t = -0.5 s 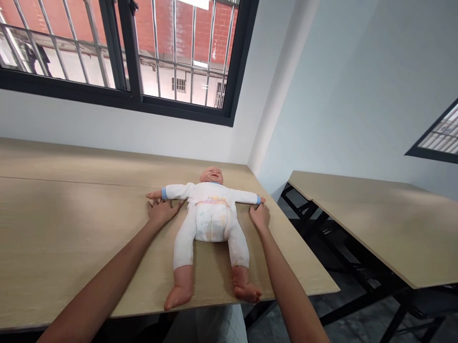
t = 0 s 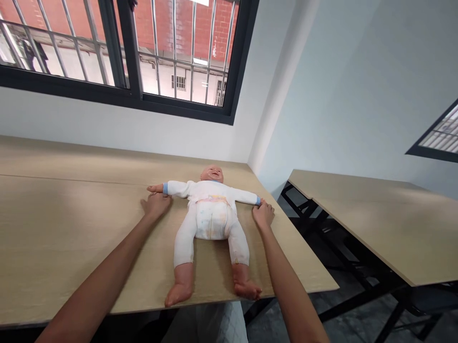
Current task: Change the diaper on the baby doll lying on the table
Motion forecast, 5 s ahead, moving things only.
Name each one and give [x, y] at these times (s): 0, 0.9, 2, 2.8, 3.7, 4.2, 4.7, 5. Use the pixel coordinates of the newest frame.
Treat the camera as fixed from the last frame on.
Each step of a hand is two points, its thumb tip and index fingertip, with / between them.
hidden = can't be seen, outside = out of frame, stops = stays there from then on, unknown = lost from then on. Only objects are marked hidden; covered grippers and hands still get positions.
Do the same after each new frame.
left hand: [171, 198]/[170, 202] [168, 184]/[169, 185] [169, 185]/[166, 183] [169, 180]/[170, 187] [182, 185]/[182, 192] [183, 186]/[183, 191] [182, 187]/[182, 191] [191, 200]/[185, 190]
right hand: [258, 207]/[261, 205] [260, 195]/[261, 195] [258, 194]/[251, 193] [259, 194]/[251, 193] [259, 194]/[251, 194] [259, 194]/[251, 195] [260, 193]/[251, 194] [251, 196]/[252, 191]

